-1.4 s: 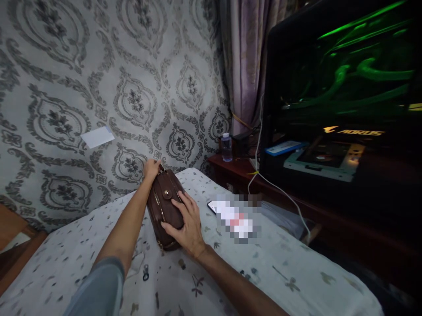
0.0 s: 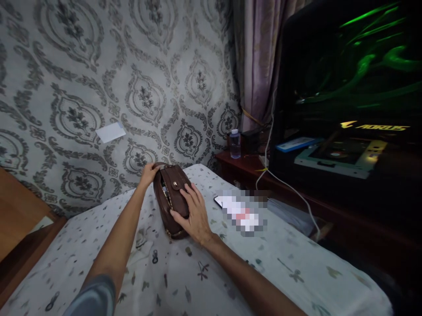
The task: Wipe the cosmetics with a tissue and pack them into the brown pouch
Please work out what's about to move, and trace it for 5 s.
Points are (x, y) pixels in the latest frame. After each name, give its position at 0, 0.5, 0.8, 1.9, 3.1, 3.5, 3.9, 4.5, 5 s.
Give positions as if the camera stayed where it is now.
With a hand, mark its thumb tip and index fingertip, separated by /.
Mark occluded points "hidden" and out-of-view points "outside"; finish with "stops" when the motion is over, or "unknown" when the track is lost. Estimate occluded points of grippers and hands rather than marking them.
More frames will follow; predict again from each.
left hand: (160, 167)/(158, 169) (157, 165)/(160, 166) (172, 165)/(171, 162) (181, 184)/(176, 174) (170, 158)/(171, 164) (169, 158)/(168, 164) (165, 164)/(162, 166) (159, 169)/(160, 167) (157, 172)/(157, 173)
right hand: (173, 210)/(178, 191) (175, 209)/(179, 192) (172, 211)/(176, 193) (187, 207)/(185, 185) (173, 214)/(177, 193) (173, 213)/(177, 193) (175, 212)/(177, 192) (172, 212)/(171, 197) (174, 212)/(172, 198)

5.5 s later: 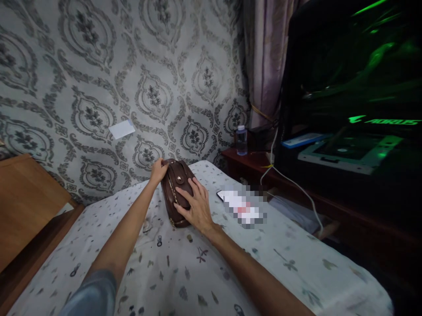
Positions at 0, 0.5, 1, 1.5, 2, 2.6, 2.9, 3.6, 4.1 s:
left hand: (168, 163)/(168, 164) (181, 163)/(180, 163) (180, 160)/(177, 164) (176, 165)/(176, 163) (168, 172)/(170, 166) (171, 176)/(171, 167) (171, 176)/(171, 168) (181, 172)/(176, 168) (174, 170)/(170, 168)
right hand: (177, 202)/(176, 189) (176, 201)/(182, 182) (175, 201)/(181, 184) (179, 198)/(183, 181) (174, 197)/(178, 177) (183, 212)/(181, 173) (183, 205)/(180, 179) (185, 190)/(186, 168) (183, 190)/(183, 178)

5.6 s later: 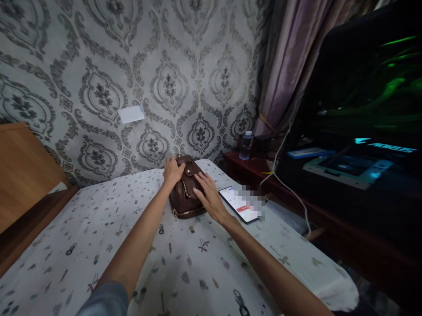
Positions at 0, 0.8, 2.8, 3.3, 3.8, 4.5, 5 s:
left hand: (183, 163)/(179, 161) (177, 156)/(175, 160) unknown
right hand: (195, 189)/(193, 174) (180, 193)/(186, 175) (183, 192)/(187, 176) (185, 190)/(189, 174) (184, 190)/(188, 176) (185, 190)/(189, 176) (187, 190)/(186, 178)

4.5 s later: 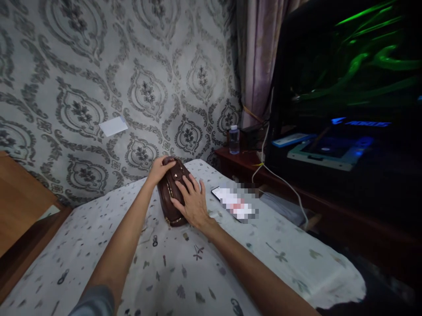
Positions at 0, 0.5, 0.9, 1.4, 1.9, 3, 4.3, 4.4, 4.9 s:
left hand: (175, 163)/(174, 163) (163, 167)/(160, 173) (163, 171)/(161, 176) (180, 168)/(178, 165) (181, 164)/(179, 167) unknown
right hand: (172, 197)/(176, 182) (174, 197)/(172, 185) (174, 197)/(172, 185) (178, 200)/(179, 185) (180, 201)/(180, 189) (179, 203)/(175, 190) (189, 199)/(187, 189) stops

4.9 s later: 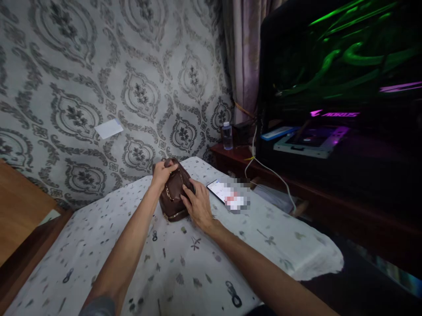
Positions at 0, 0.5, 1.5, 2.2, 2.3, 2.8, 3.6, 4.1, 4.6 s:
left hand: (178, 166)/(173, 170) (169, 171)/(165, 174) (164, 186)/(165, 191) (176, 178)/(176, 168) (180, 174)/(180, 168) (178, 168)/(176, 172) (171, 176)/(170, 177) (165, 187)/(160, 192) (168, 193)/(163, 199)
right hand: (183, 195)/(181, 186) (179, 200)/(174, 190) (179, 200)/(170, 193) (184, 196)/(182, 188) (184, 196)/(181, 188) stops

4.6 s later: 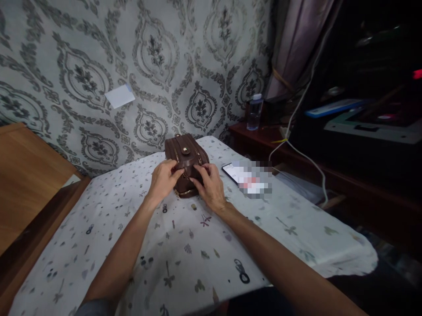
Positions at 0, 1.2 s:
left hand: (182, 169)/(177, 175) (198, 152)/(195, 155)

